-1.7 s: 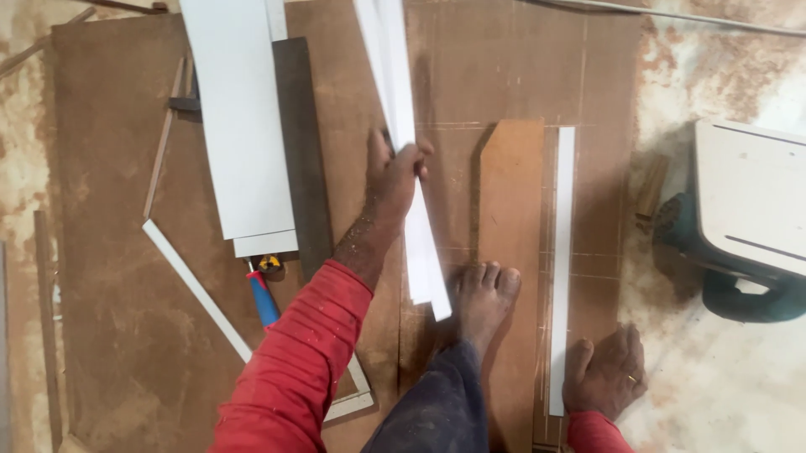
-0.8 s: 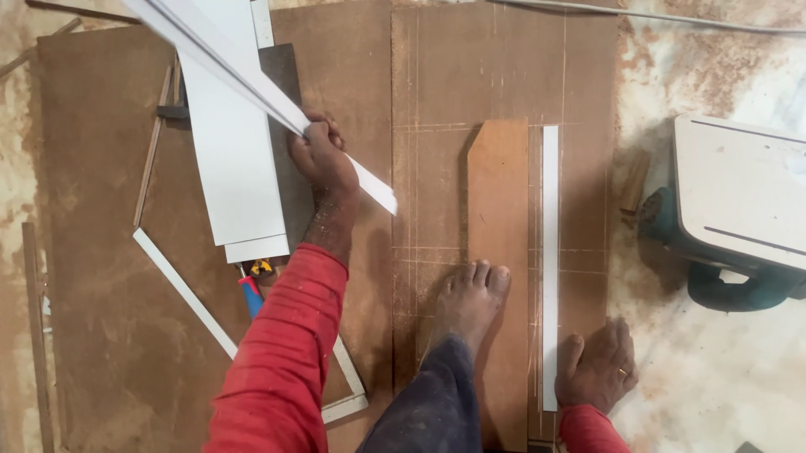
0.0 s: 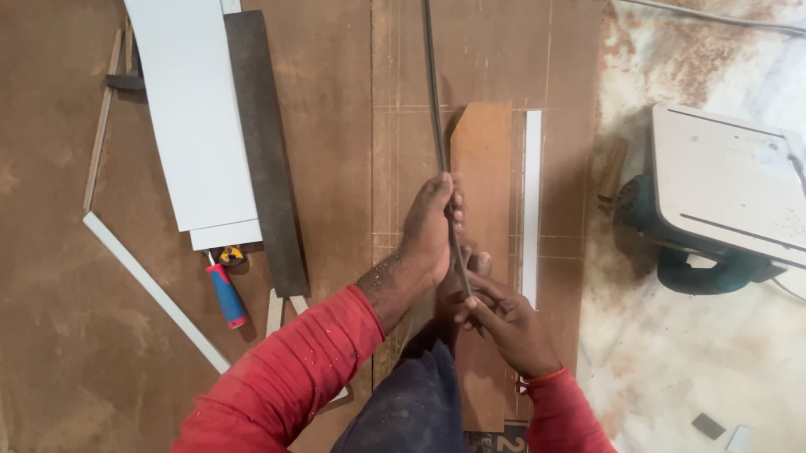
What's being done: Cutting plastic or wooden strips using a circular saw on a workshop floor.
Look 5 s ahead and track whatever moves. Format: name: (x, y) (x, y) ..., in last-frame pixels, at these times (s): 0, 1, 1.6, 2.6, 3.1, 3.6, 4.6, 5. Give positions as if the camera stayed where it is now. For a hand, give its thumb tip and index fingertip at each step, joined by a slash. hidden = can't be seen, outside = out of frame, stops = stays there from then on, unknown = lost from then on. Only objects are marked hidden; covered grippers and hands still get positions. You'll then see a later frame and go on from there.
bunch of white strips: (440, 145) (88, 288) (153, 335) stops
narrow white strip: (530, 245) (530, 245) (530, 245) (546, 244) (565, 247) (554, 244) (780, 384) (736, 414)
long dark flat strip: (267, 154) (267, 154) (267, 154) (319, 125) (324, 131) (333, 147) (321, 144) (321, 144)
left hand: (443, 177)/(457, 180) (148, 302)/(142, 315) (263, 240)/(208, 234) (347, 211)/(332, 187) (388, 225)/(378, 202) (400, 240)/(396, 218) (491, 266)/(493, 252) (467, 269)/(476, 247)
right hand: (468, 301)/(460, 272) (399, 302)/(403, 292) (404, 308)/(414, 291) (533, 330)/(552, 330) (532, 329)/(551, 324) (530, 325)/(549, 318) (711, 375)/(735, 372) (575, 329)/(628, 338)

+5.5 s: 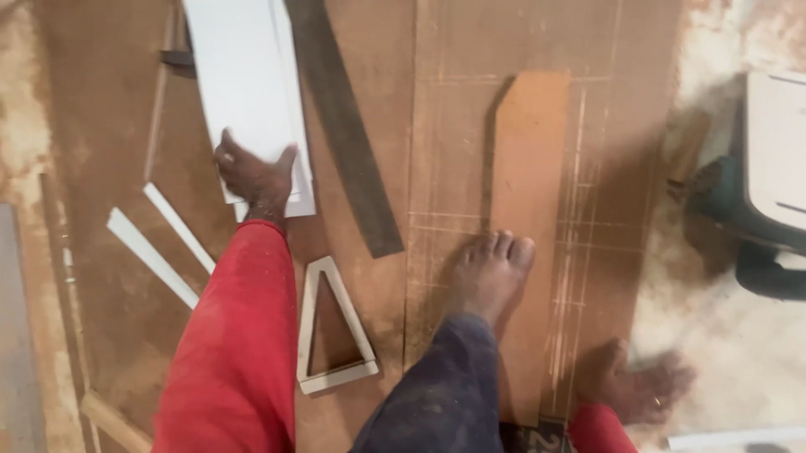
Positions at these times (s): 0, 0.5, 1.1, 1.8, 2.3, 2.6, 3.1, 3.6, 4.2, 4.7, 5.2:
white rectangular panel: (237, 76) (240, 72) (451, 37) (686, 120) (671, 204) (598, 280) (623, 261) (638, 256) (641, 250) (632, 250) (633, 251)
teal circular saw with base plate: (762, 182) (762, 182) (762, 182) (762, 182) (762, 182) (762, 182) (762, 182) (762, 182) outside outside outside
left hand: (294, 148)/(222, 131) (235, 160)/(195, 161) (378, 106)/(349, 50) (532, 182)/(540, 124) (555, 300)/(560, 257) (544, 260)/(540, 226) (551, 216)/(625, 163) (551, 216)/(614, 160) (566, 228)/(607, 165) (561, 229)/(604, 162) (559, 226)/(604, 160)
right hand: (622, 344)/(679, 355) (622, 347)/(680, 361) (611, 352)/(674, 365) (613, 367)/(675, 380) (683, 339)/(693, 307) (629, 396)/(651, 378) (620, 385)/(659, 359) (783, 392)/(730, 348) outside outside outside

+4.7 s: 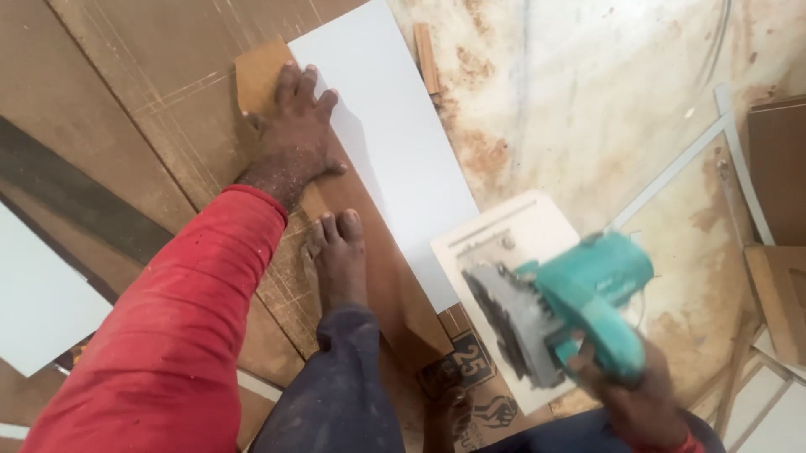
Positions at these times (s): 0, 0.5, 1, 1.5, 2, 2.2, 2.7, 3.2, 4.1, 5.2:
white rectangular panel: (393, 154) (393, 155) (391, 151) (399, 146) (391, 85) (371, 45) (377, 45) (461, 254) (445, 239) (405, 158)
teal circular saw with base plate: (548, 302) (521, 330) (503, 325) (500, 306) (502, 200) (497, 160) (488, 148) (454, 87) (342, 9) outside
left hand: (344, 171)/(332, 91) (341, 169)/(330, 89) (340, 168)/(331, 87) (340, 162)/(331, 83) (345, 163)/(333, 82) (343, 160)/(331, 79) (332, 138)/(305, 34) (312, 126)/(274, 38) (415, 270)/(429, 242) (424, 248)/(418, 249)
right hand: (576, 367)/(581, 344) (539, 412)/(545, 396) (517, 400)/(518, 366) (505, 380)/(510, 348) (468, 279)/(477, 240) (459, 252)/(468, 209) (457, 250)/(467, 198) (432, 193)/(435, 155) (404, 141)/(409, 105) (546, 38)/(540, 42)

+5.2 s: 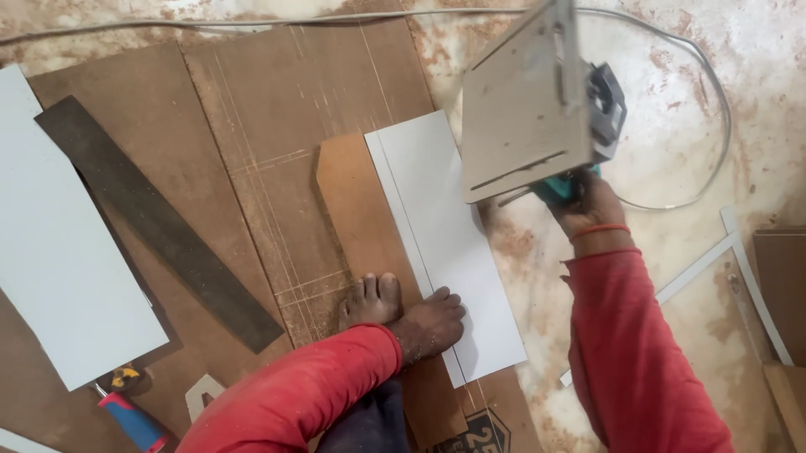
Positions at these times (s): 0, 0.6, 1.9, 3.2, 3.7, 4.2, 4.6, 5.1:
white rectangular panel: (443, 245) (441, 242) (446, 226) (454, 220) (451, 215) (451, 215) (446, 219) (402, 205)
teal circular saw with base plate: (548, 113) (554, 181) stops
narrow white strip: (409, 252) (409, 252) (411, 232) (342, 218) (360, 228) (329, 226) (151, 289) (168, 296)
left hand: (449, 331)/(444, 331) (447, 331)/(442, 329) (443, 319)/(448, 297) (390, 294)/(389, 281) (405, 304)/(402, 300) (380, 282)/(381, 277) (214, 266)/(210, 266) (322, 281)/(307, 274)
right hand: (577, 163)/(571, 166) (613, 196)/(587, 193) (499, 267)/(494, 258) (506, 256)/(504, 245) (427, 312)/(424, 317) (420, 307)/(419, 321) (481, 295)/(515, 265) (462, 324)/(452, 277)

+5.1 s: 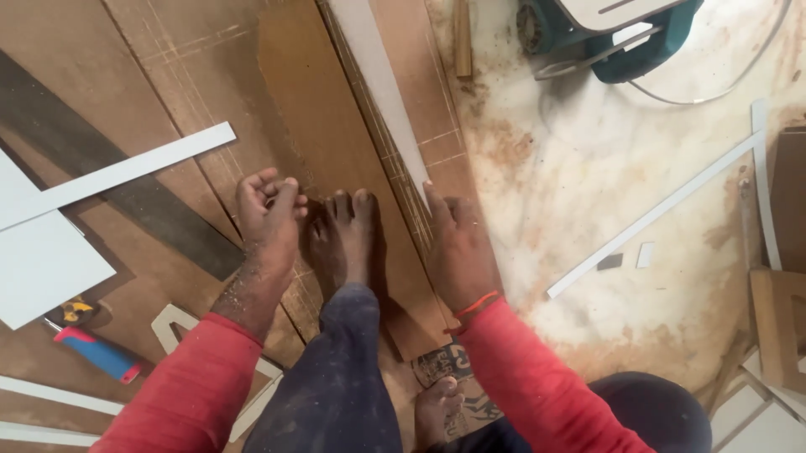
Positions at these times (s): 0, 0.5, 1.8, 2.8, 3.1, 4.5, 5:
white rectangular panel: (384, 88) (482, 134) (502, 137) (379, 135) (524, 121) (431, 135) (417, 135)
left hand: (291, 183)/(274, 175) (330, 188)/(327, 175) (392, 234)/(391, 235) (343, 198)/(331, 167) (346, 204)/(335, 167) (360, 175)/(361, 121) (362, 153)/(364, 95)
right hand: (450, 233)/(442, 180) (483, 208)/(492, 170) (498, 205)/(511, 174) (434, 264)/(441, 231) (533, 195)/(545, 171) (484, 220)/(500, 186) (465, 224)/(482, 181)

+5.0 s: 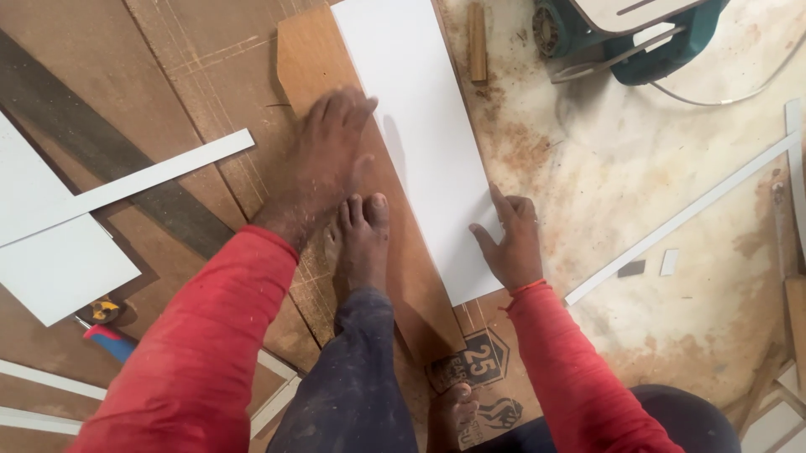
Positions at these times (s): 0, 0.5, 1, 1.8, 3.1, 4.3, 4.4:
white rectangular panel: (426, 138) (426, 127) (427, 139) (425, 137) (422, 126) (403, 3) (400, 6)
teal circular saw with base plate: (623, 31) (623, 31) (623, 31) (677, 36) (504, 308) (466, 128) (464, 127)
left hand: (370, 158)/(372, 100) (359, 109)/outside (358, 111)/(359, 9) (361, 117)/(380, 30) (360, 121)/(381, 27) (360, 109)/outside (357, 108)/outside
right hand: (475, 228)/(492, 185) (472, 228)/(496, 178) (670, 113)/(600, 105) outside/(758, 22) (517, 390)/(519, 374) (478, 205)/(480, 159) (478, 202)/(480, 155)

